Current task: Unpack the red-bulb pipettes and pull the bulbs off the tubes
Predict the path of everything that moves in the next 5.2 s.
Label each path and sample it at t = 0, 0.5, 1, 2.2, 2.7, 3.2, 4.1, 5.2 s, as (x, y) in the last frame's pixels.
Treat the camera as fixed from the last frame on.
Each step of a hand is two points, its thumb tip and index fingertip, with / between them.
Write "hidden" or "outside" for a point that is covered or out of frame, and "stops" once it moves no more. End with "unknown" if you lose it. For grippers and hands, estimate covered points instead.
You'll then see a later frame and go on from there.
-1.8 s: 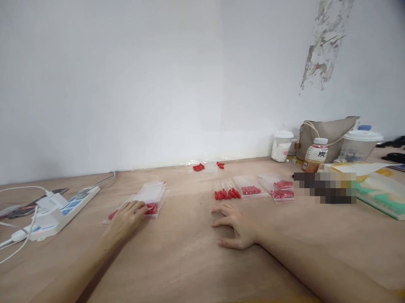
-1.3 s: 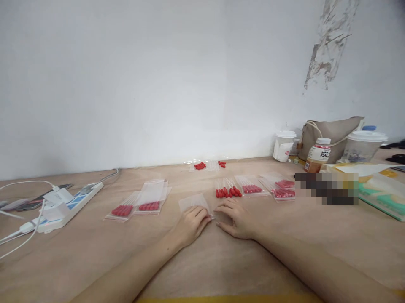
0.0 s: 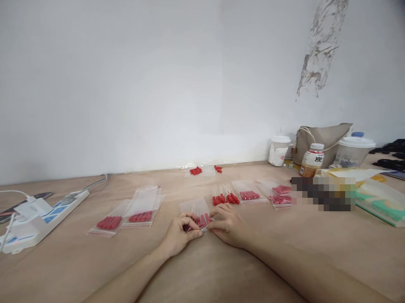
clear zip bag: (196, 215) (197, 214) (195, 217) (200, 234) (200, 233) (200, 232) (201, 234) (192, 232)
bunch of red-bulb pipettes: hidden hidden hidden (200, 228) (202, 226) (208, 229) (219, 214) (205, 198)
left hand: (203, 232)/(199, 233) (206, 225)/(208, 229) (195, 218)/(197, 217) (196, 225)/(198, 223) (196, 224)/(199, 223) (196, 225)/(199, 224) (194, 225)/(196, 224) (200, 200)/(205, 195)
right hand: (212, 225)/(208, 229) (210, 225)/(209, 231) (210, 233)/(208, 238) (209, 230)/(208, 230) (211, 230)/(206, 228) (216, 234)/(210, 232) (228, 215)/(224, 211) (209, 199)/(206, 197)

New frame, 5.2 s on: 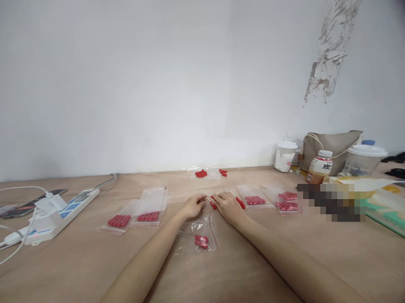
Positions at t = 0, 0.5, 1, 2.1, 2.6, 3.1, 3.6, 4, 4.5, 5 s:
bunch of red-bulb pipettes: (197, 240) (197, 240) (197, 240) (202, 237) (202, 233) (213, 223) (235, 189) (227, 199) stops
left hand: (206, 202)/(210, 198) (209, 196)/(211, 190) (207, 202)/(207, 194) (195, 239)/(198, 233) (195, 235)/(199, 228) (196, 239)/(203, 220) (195, 240)/(202, 222) (189, 229)/(191, 213) (191, 231)/(196, 216) (190, 230)/(194, 217)
right hand: (214, 202)/(212, 200) (214, 205)/(216, 204) (231, 216)/(230, 218) (213, 235)/(210, 242) (207, 245)/(204, 233) (215, 232)/(214, 221) (241, 186)/(239, 183) (229, 198)/(221, 195) (224, 217)/(222, 216) (228, 230)/(213, 227)

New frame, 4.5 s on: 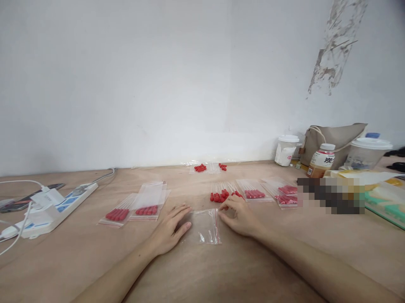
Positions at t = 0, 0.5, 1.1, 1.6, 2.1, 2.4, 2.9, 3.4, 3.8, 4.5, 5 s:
clear zip bag: (201, 227) (200, 229) (198, 235) (158, 194) stops
clear zip bag: (149, 203) (149, 203) (149, 203) (149, 203) (149, 203) (149, 204) (189, 212) stops
left hand: (189, 224)/(194, 209) (188, 223)/(193, 210) (187, 219)/(184, 221) (145, 193)/(150, 191) (145, 224)/(150, 223) (149, 218)/(152, 219) (199, 219)/(200, 225) (203, 222)/(205, 228) (204, 225)/(203, 227) (204, 218)/(206, 223) (200, 215)/(201, 221)
right hand: (222, 211)/(220, 210) (226, 223)/(212, 220) (218, 229)/(216, 224) (219, 226)/(214, 220) (219, 226)/(214, 220) (219, 227)/(214, 220) (219, 227)/(215, 218) (220, 226)/(214, 215) (214, 219)/(211, 221) (208, 219)/(206, 223) (207, 223)/(205, 227)

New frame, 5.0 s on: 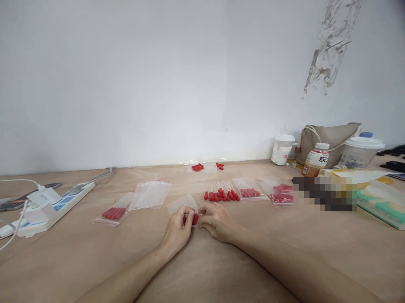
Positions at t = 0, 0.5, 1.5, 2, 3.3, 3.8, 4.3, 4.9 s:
clear zip bag: (185, 210) (191, 218) (195, 222) (194, 220) (192, 223) stops
bunch of red-bulb pipettes: hidden hidden (198, 220) (202, 219) (216, 182) (197, 197) (203, 193) (200, 194)
left hand: (195, 214)/(196, 219) (190, 215)/(196, 208) (195, 230)/(197, 219) (193, 225)/(197, 219) (194, 197)/(196, 202) (203, 195)/(199, 195) (205, 185)/(204, 186) (203, 190)/(198, 191)
right hand: (202, 222)/(200, 225) (209, 220)/(211, 226) (209, 219)/(202, 212) (207, 232)/(203, 220) (224, 188)/(219, 184) (211, 216)/(205, 210) (226, 216)/(220, 215) (226, 218)/(220, 218)

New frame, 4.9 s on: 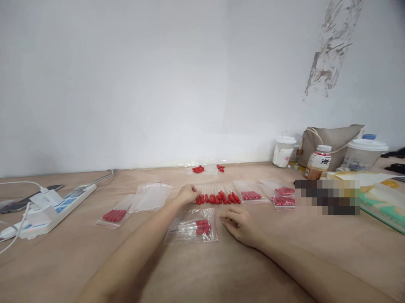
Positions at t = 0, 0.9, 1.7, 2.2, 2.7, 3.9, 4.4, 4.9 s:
bunch of red-bulb pipettes: (197, 227) (201, 230) (217, 229) (235, 220) (229, 201) hidden (193, 196) (193, 196)
left hand: (204, 193)/(198, 194) (197, 236)/(203, 219) (196, 240)/(201, 218) (190, 242)/(195, 223) (205, 209)/(207, 213) unknown
right hand: (226, 221)/(221, 221) (208, 244)/(205, 232) (228, 235)/(221, 227) (243, 225)/(241, 217) (233, 201)/(234, 201) (223, 220)/(225, 214) (223, 222)/(224, 216) (223, 224)/(220, 221)

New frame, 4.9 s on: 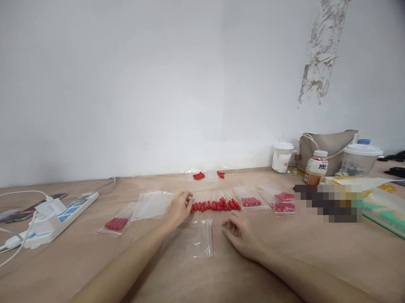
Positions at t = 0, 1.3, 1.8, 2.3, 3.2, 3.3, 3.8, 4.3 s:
clear zip bag: (192, 238) (156, 204) (150, 211) stops
clear zip bag: (120, 219) (120, 219) (136, 212) (155, 205) (215, 234) (214, 234) (220, 240) (222, 248)
left hand: (195, 204)/(195, 204) (149, 203)/(146, 203) unknown
right hand: (224, 231)/(221, 228) (220, 243)/(214, 227) (219, 243)/(214, 228) (220, 244)/(214, 228) (223, 241)/(221, 222) (223, 241)/(221, 222) (219, 228)/(210, 225) (208, 233)/(204, 240)

